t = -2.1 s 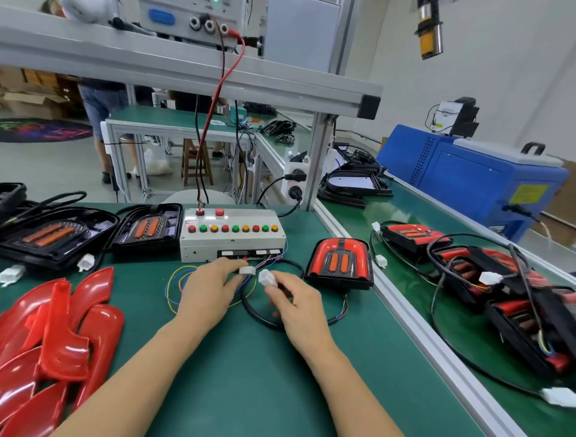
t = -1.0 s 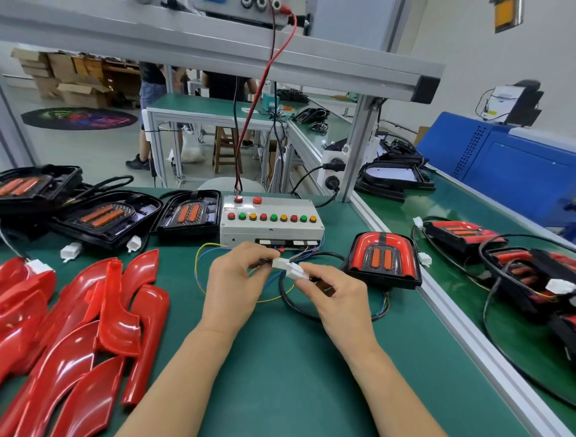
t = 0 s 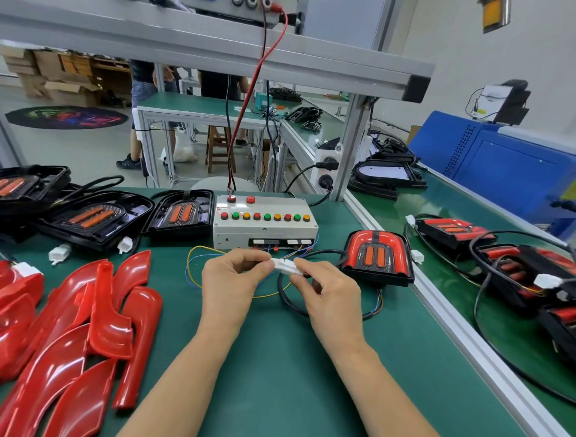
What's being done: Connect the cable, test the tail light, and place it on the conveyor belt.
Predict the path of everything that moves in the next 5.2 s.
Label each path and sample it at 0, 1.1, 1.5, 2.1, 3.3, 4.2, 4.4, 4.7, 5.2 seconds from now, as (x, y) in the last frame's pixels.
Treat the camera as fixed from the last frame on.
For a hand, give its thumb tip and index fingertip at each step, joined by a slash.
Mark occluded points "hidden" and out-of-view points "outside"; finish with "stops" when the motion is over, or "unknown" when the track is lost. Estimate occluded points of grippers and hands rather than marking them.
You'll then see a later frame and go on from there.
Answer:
red and black tail light with cable: (376, 257) (376, 257) (382, 256) (358, 247) stops
white test connector with colored wires: (278, 264) (280, 281) (286, 282) (291, 285) stops
left hand: (273, 264)/(273, 258) (268, 277)/(277, 269) (276, 294)/(286, 290) (274, 262)/(289, 257) (226, 233)/(224, 209) (309, 241)/(290, 205) (313, 243)/(293, 207) (306, 250)/(297, 210) (307, 249)/(297, 211)
right hand: (291, 275)/(289, 260) (414, 249)/(428, 249) (401, 261)/(395, 258) (386, 250)/(370, 246) (392, 252)/(371, 246) (388, 250)/(365, 246) (388, 250)/(366, 245) (387, 252)/(366, 246) (392, 253)/(371, 246)

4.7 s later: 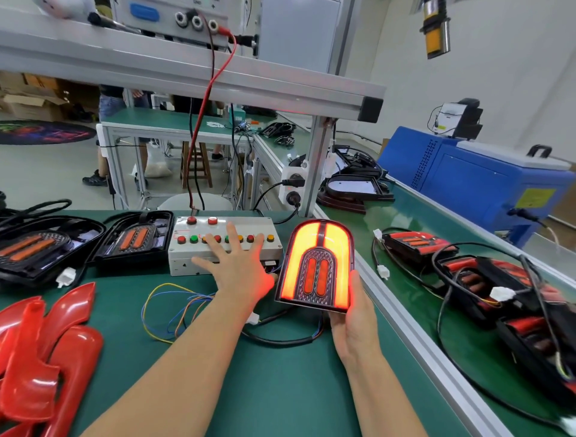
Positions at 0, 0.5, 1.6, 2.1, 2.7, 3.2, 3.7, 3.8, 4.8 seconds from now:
red and black tail light with cable: (316, 266) (320, 265) (321, 262) (324, 265) (326, 269) (326, 271) (322, 274) (323, 275) (320, 282)
white test connector with colored wires: (251, 318) (251, 318) (251, 318) (251, 318) (251, 318) (251, 318) (251, 318) (251, 318) (240, 322)
left hand: (271, 271)/(260, 230) (271, 270)/(261, 231) (263, 267)/(259, 226) (272, 261)/(261, 227) (272, 260)/(261, 227) (270, 261)/(261, 228) (261, 245)/(255, 213) (252, 244)/(251, 215) (233, 335)/(240, 321)
right hand: (350, 271)/(329, 266) (354, 272)/(334, 266) (355, 268)/(335, 262) (355, 271)/(337, 267) (361, 273)/(341, 272) (361, 272)/(340, 271) (355, 274)/(335, 273) (356, 274)/(335, 275) (353, 280)/(340, 276)

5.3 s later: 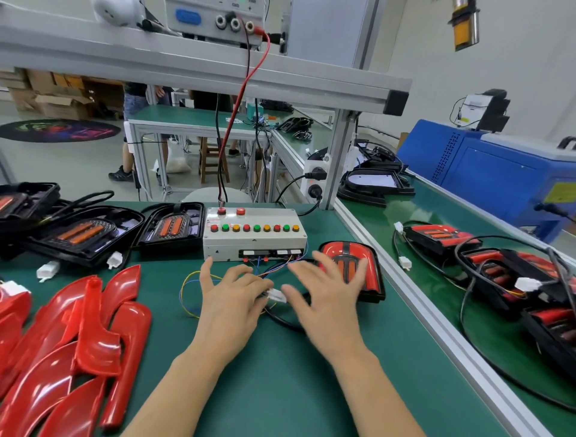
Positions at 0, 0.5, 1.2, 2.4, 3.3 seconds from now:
white test connector with colored wires: (273, 295) (267, 296) (252, 293) hidden (260, 279)
left hand: (261, 305)/(267, 293) (267, 301)/(270, 293) (232, 300)/(246, 299) (292, 291)/(271, 289) (318, 303)/(301, 271)
right hand: (284, 284)/(288, 267) (268, 299)/(269, 293) (265, 297)/(270, 302) (362, 275)/(360, 279) (358, 286)/(353, 288)

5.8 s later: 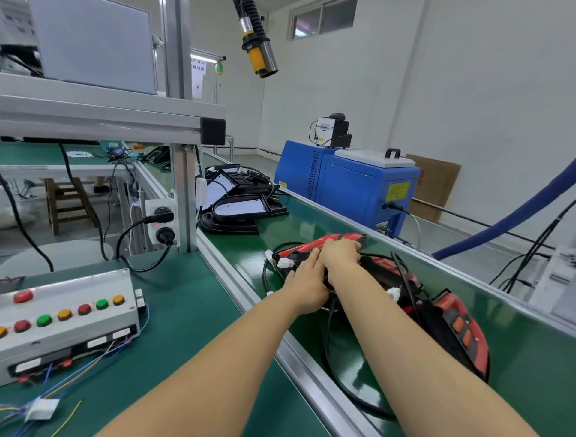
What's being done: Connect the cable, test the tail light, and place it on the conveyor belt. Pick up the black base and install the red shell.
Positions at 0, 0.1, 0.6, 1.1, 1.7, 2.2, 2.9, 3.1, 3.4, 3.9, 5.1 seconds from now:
left hand: (323, 289)/(328, 245) (328, 286)/(325, 256) (299, 297)/(299, 260) (215, 319)/(212, 274) (14, 413)/(12, 339) outside outside outside unknown
right hand: (329, 244)/(345, 245) (326, 252)/(351, 244) (318, 248)/(340, 235) (228, 288)/(250, 262) (40, 397)/(69, 333) outside outside outside outside outside (91, 415)/(53, 433)

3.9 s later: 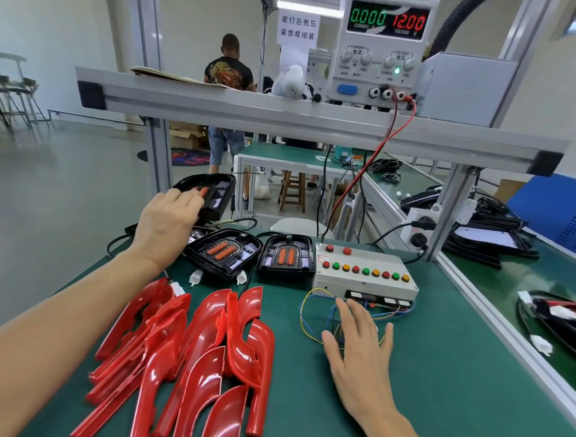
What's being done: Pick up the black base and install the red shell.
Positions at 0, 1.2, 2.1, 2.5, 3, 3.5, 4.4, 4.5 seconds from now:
black base with orange strips: (202, 196) (422, 347) (389, 376) (387, 377) (388, 384) (418, 388) (402, 380) (401, 382)
curved red plastic shell: (226, 414) hidden (208, 436) (249, 389) (265, 406) (335, 317) (417, 353) (414, 352)
left hand: (182, 213)/(190, 204) (369, 347)/(359, 328) (246, 410)/(214, 421) (297, 333)/(277, 343) (313, 375)/(285, 376) (327, 295)/(329, 300) (348, 338)/(351, 329) (345, 341)/(352, 325)
right hand: (328, 326)/(340, 292) (436, 348)/(418, 344) (412, 353)/(408, 350) (405, 354)/(407, 337) (371, 352)/(369, 316) (337, 385)/(338, 353) (436, 380)/(428, 374) (434, 378)/(425, 371)

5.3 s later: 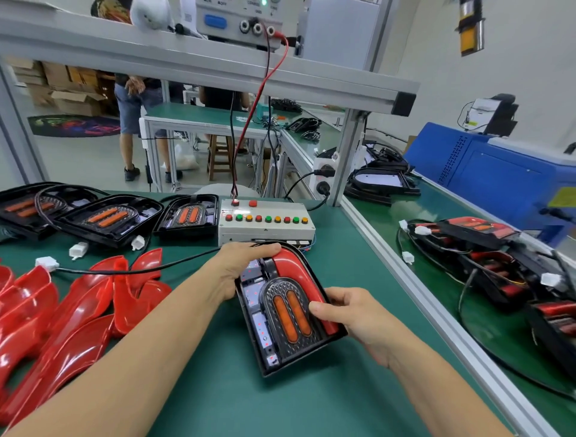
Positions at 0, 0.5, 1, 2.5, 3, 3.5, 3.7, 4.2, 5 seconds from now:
black base with orange strips: (288, 308) (288, 308) (289, 307) (285, 306) (285, 306) (293, 303) (292, 291) (292, 288) (279, 292)
curved red plastic shell: (305, 280) (304, 280) (305, 278) (300, 275) (301, 276) (307, 273) (307, 262) (306, 260) (289, 262)
left hand: (286, 251)/(278, 253) (283, 247)/(281, 252) (289, 248)/(285, 252) (279, 244)/(281, 248) (281, 247)/(283, 249) (286, 241)/(288, 245) (265, 235)/(277, 231) (201, 254)/(213, 246) (28, 274)/(34, 267)
right hand: (306, 307)/(300, 302) (304, 305)/(299, 296) (312, 318)/(303, 307) (309, 306)/(305, 284) (310, 311)/(301, 303) (306, 284)/(295, 293) (309, 278)/(296, 282) (307, 278)/(295, 283) (290, 266)/(306, 237)

